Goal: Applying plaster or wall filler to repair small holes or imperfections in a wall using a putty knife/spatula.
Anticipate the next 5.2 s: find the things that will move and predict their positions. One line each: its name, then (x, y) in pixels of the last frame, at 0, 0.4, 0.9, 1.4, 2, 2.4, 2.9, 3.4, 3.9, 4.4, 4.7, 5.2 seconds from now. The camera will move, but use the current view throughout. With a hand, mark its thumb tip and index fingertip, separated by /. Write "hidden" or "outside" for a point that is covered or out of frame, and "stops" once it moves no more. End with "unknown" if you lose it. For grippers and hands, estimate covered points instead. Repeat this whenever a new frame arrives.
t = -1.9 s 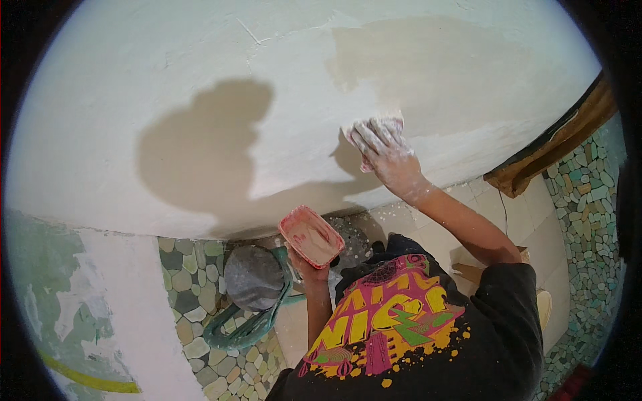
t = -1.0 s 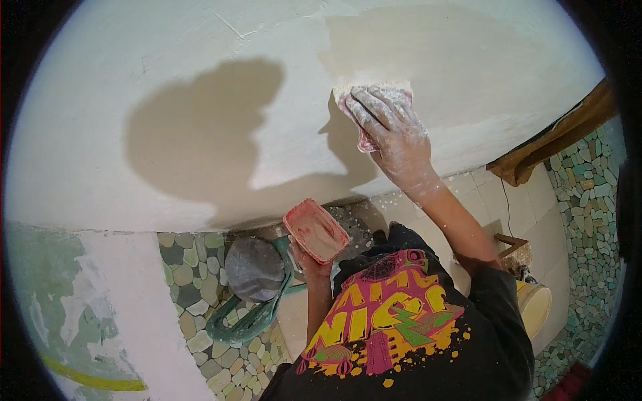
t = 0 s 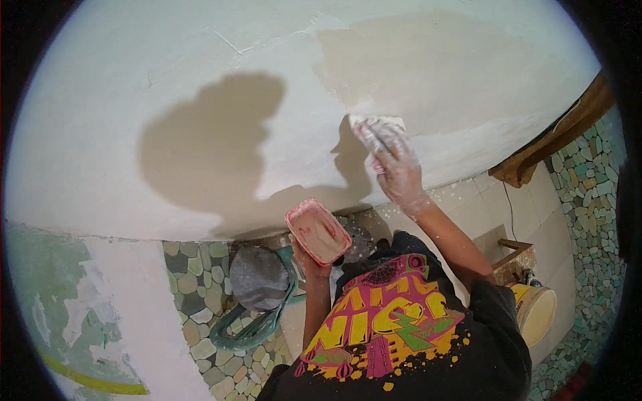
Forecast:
red plastic tub of filler: (318, 232) (320, 238) (329, 235) (325, 237) (330, 239) (331, 232) (333, 232) (330, 227) (330, 227) (332, 225) (348, 215) (370, 207)
red plastic putty scraper: (377, 134) (360, 103) (355, 110) (366, 154) (367, 116) (348, 125) (416, 108) (375, 135) (367, 115) (432, 175) (525, 114) (478, 103)
left hand: (291, 236)/(307, 218) (294, 243)/(309, 224) (303, 238)/(319, 221) (297, 240)/(314, 223) (302, 242)/(319, 226) (303, 233)/(321, 217) (303, 232)/(321, 217) (301, 227)/(318, 212) (303, 226)/(319, 212) (307, 225)/(323, 211) (322, 213)/(338, 201) (346, 205)/(360, 192)
right hand: (377, 157)/(368, 128) (366, 123)/(366, 88) (356, 144)/(338, 106) (368, 176)/(355, 154) (360, 142)/(355, 109) (355, 138)/(353, 115) (412, 130)/(415, 105) (374, 160)/(356, 134) (360, 147)/(342, 113) (434, 189)/(435, 169) (521, 126)/(522, 114) (490, 120)/(484, 99)

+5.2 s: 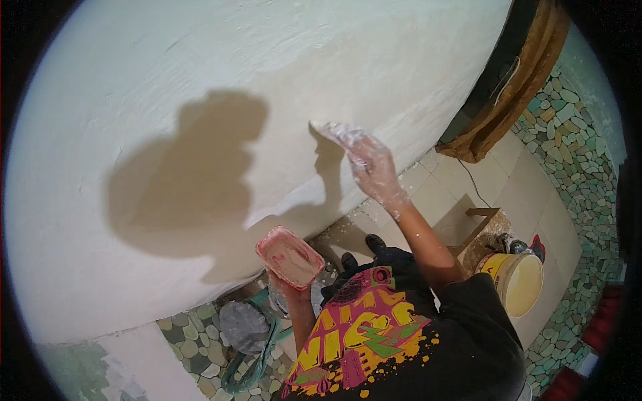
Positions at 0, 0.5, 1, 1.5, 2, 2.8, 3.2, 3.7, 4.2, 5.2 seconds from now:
red plastic tub of filler: (290, 258) (307, 250) (308, 252) (310, 239) (315, 234) (318, 233) (318, 235) (320, 240) (318, 238) (317, 233)
red plastic putty scraper: (336, 134) (318, 145) (352, 104) (377, 98) (355, 80) (401, 62) (316, 117) (282, 122) (343, 65) (384, 86)
left hand: (267, 265)/(278, 246) (283, 258)/(292, 239) (284, 261)/(295, 241) (284, 248)/(297, 227) (288, 239)/(301, 221) (290, 238)/(303, 219) (289, 240)/(302, 222) (290, 240)/(304, 224) (290, 241)/(303, 224) (288, 236)/(303, 217)
right hand: (358, 145)/(341, 126) (336, 150)/(318, 133) (366, 120)/(357, 98) (397, 108)/(389, 94) (354, 101)/(350, 80) (411, 77)/(410, 61) (326, 133)/(317, 103) (299, 138)/(290, 110) (346, 84)/(338, 54) (382, 104)/(374, 81)

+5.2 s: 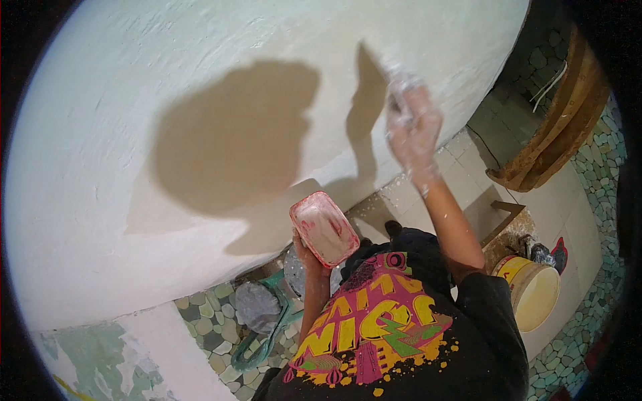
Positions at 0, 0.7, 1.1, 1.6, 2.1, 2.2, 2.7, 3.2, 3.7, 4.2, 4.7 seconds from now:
red plastic putty scraper: (392, 78) (368, 77) (395, 112) (323, 116) (336, 111) (311, 137) (402, 51) (447, 38) (411, 49) (360, 100) (369, 103)
right hand: (391, 100)/(380, 72) (367, 118)/(354, 93) (397, 136)/(386, 117) (344, 134)/(335, 106) (346, 125)/(333, 101) (333, 147)/(313, 128) (395, 76)/(384, 51) (452, 63)/(446, 35) (417, 67)/(407, 37) (387, 120)/(365, 87) (384, 117)/(380, 87)

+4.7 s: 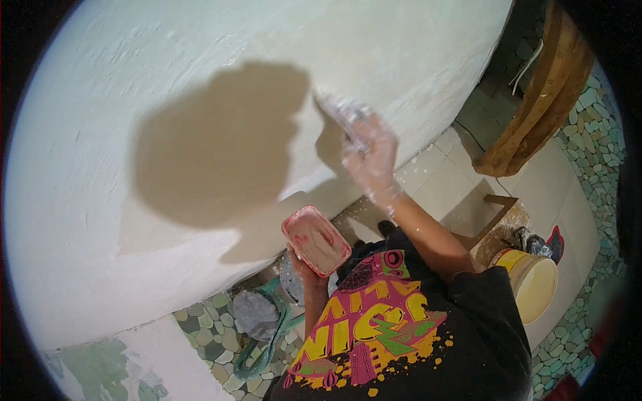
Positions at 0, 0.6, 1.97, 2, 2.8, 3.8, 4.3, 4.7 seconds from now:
red plastic tub of filler: (316, 241) (317, 244) (316, 231) (315, 229) (314, 234) (315, 242) (310, 235) (297, 246)
red plastic putty scraper: (339, 113) (389, 59) (393, 65) (384, 74) (409, 97) (383, 92) (354, 182) (306, 238)
left hand: (288, 244)/(302, 226) (291, 248)/(305, 229) (288, 234)/(304, 214) (286, 233)/(303, 213) (285, 238)/(302, 221) (290, 241)/(308, 225) (276, 242)/(293, 222) (261, 255)/(281, 230)
right hand: (356, 126)/(348, 97) (391, 82)/(378, 62) (397, 78)/(395, 59) (385, 91)/(383, 71) (409, 115)/(403, 97) (385, 103)/(386, 87) (369, 183)/(361, 174) (323, 253)/(304, 246)

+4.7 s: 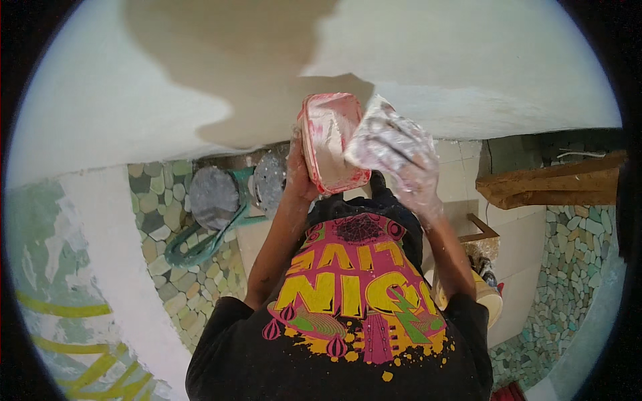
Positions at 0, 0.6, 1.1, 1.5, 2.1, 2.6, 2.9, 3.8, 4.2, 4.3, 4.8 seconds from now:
red plastic tub of filler: (334, 142) (279, 186) (265, 183) (267, 187) (264, 183) (258, 177) (254, 180) (258, 187) (253, 183) (254, 181) (252, 186)
red plastic putty scraper: (379, 137) (370, 161) (256, 175) (255, 195) (272, 195) (269, 189) (247, 193) (295, 189) (228, 214) stops
left hand: (292, 130)/(324, 118) (236, 177)/(265, 162) (233, 180)/(263, 157) (231, 186)/(262, 164) (237, 180)/(264, 162) (222, 176)/(244, 152) (223, 180)/(241, 154) (219, 184)/(245, 162) (225, 186)/(246, 166) (226, 184)/(247, 164) (220, 184)/(243, 169)
right hand: (385, 163)/(374, 143) (378, 187)/(363, 175) (266, 196)/(253, 165) (262, 203)/(250, 183) (281, 192)/(279, 174) (274, 206)/(275, 186) (254, 212)/(253, 192) (308, 196)/(307, 180) (239, 218)/(239, 190) (236, 215)/(234, 188) (239, 219)/(224, 198)

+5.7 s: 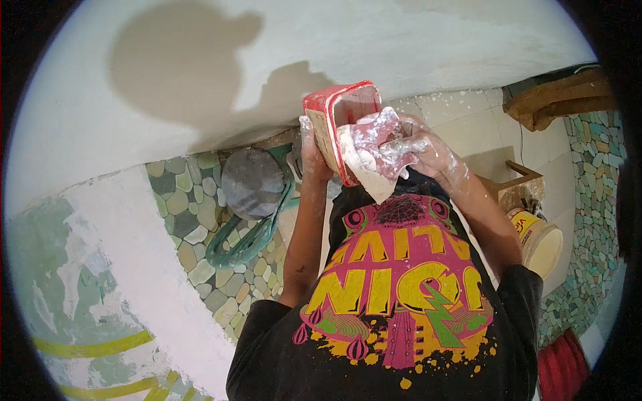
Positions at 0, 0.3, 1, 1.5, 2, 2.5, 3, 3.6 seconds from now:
red plastic tub of filler: (339, 128) (330, 120) (309, 143) (297, 160) (295, 161) (314, 164) (318, 183) (312, 166)
red plastic putty scraper: (373, 153) (388, 127) (421, 5) outside (402, 50) (401, 43) (385, 38) (435, 89)
left hand: (298, 119)/(328, 103) (286, 117)/(310, 95) (284, 148)/(301, 123) (276, 170)/(286, 145) (272, 173)/(282, 147) (285, 171)/(302, 145) (292, 196)/(300, 170) (283, 175)/(295, 152)
right hand: (389, 143)/(370, 122) (405, 127)/(389, 103) (429, 20)/(426, 10) (383, 3)/outside (396, 64)/(385, 40) (408, 74)/(400, 51) (388, 40)/(387, 33) (440, 97)/(440, 91)

